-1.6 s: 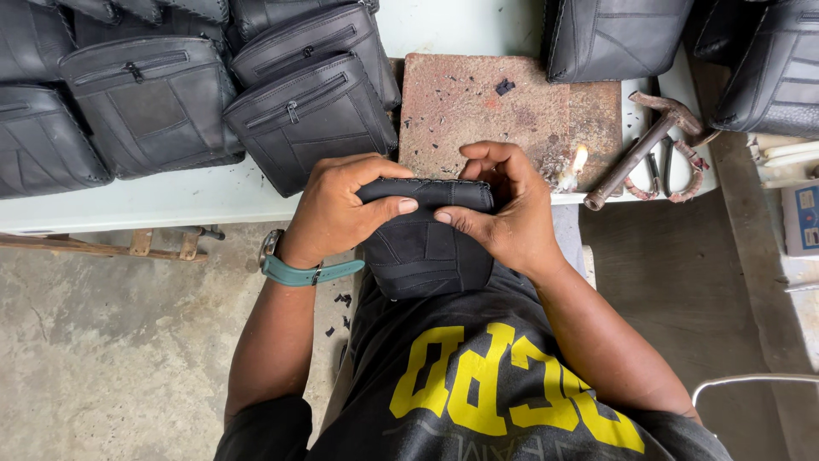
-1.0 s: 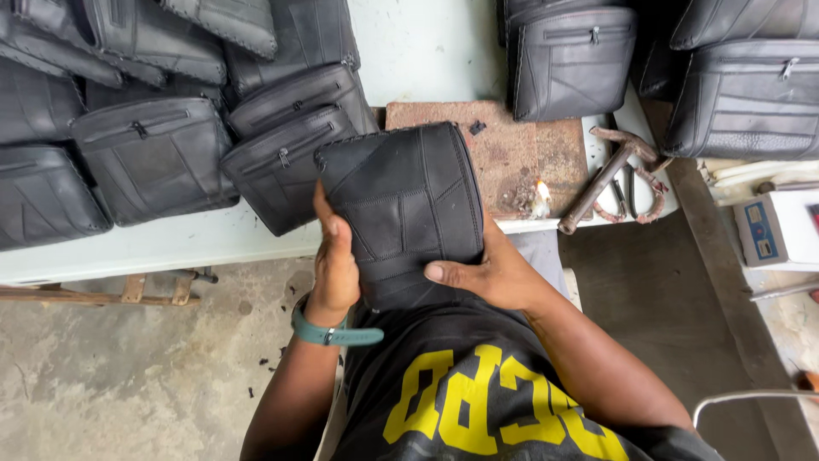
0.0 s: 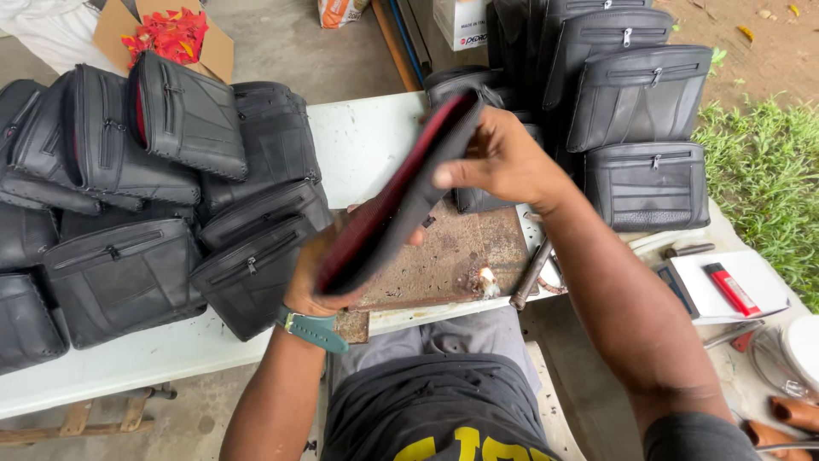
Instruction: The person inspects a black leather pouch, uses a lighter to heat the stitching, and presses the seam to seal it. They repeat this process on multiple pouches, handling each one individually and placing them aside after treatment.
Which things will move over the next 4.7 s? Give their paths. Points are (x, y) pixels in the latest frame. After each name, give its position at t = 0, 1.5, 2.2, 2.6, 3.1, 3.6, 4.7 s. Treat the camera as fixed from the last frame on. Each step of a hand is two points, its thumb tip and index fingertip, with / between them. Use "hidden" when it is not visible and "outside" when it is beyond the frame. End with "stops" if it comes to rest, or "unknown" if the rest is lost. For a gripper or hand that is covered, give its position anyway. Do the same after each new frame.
black leather pouch with red lining: (399, 195) (375, 109) (385, 110) (385, 110) (385, 110) (385, 110) hidden
black leather pouch with red lining: (189, 115) (189, 115) (189, 115) (190, 118) (390, 225) (506, 432) (501, 346)
left hand: (327, 207)/(367, 189) (343, 109)/(342, 120) (314, 89)/(291, 77) (182, 117)/(146, 125) (321, 255)/(300, 247) (467, 383)/(476, 352) (479, 318)/(485, 304)
right hand: (441, 173)/(443, 106) (566, 140)/(642, 80) (548, 166)/(577, 125) (560, 204)/(586, 166) (598, 253)/(592, 195) (554, 372)/(534, 352) (517, 319)/(546, 322)

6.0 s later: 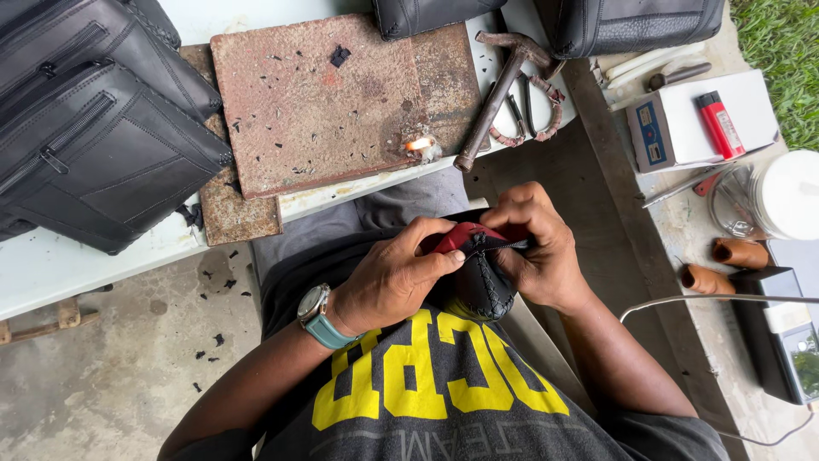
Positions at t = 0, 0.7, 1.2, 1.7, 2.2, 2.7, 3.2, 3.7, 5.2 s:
black leather pouch with red lining: (479, 269) (481, 261) (475, 226) (470, 209) (471, 207) (473, 206) (473, 208) (473, 207) (471, 239)
left hand: (453, 269)/(462, 257) (443, 275)/(463, 259) (446, 217)/(444, 205) (437, 197)/(438, 186) (436, 194)/(436, 184) (436, 196)/(436, 186) (438, 195)/(438, 184) (433, 192)/(434, 180) (449, 256)/(435, 196)
right hand: (494, 251)/(487, 225) (492, 257)/(502, 222) (476, 185)/(503, 191) (466, 164)/(500, 164) (466, 163)/(499, 161) (464, 163)/(497, 159) (467, 164)/(499, 164) (462, 158)/(496, 156) (477, 207)/(520, 211)

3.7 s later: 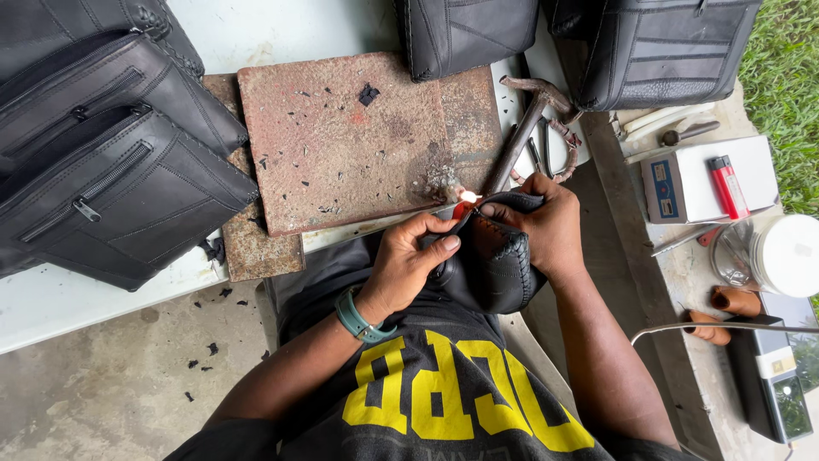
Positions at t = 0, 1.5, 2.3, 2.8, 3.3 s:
black leather pouch with red lining: (494, 255) (496, 296) (499, 248) (499, 252) (495, 305)
left hand: (456, 240)/(457, 227) (477, 316)/(467, 259) (464, 241)/(458, 224) (467, 253)/(461, 238) (472, 325)/(477, 279)
right hand: (486, 206)/(520, 207) (500, 259)/(543, 265) (488, 204)/(519, 194) (491, 212)/(524, 203) (497, 264)/(543, 271)

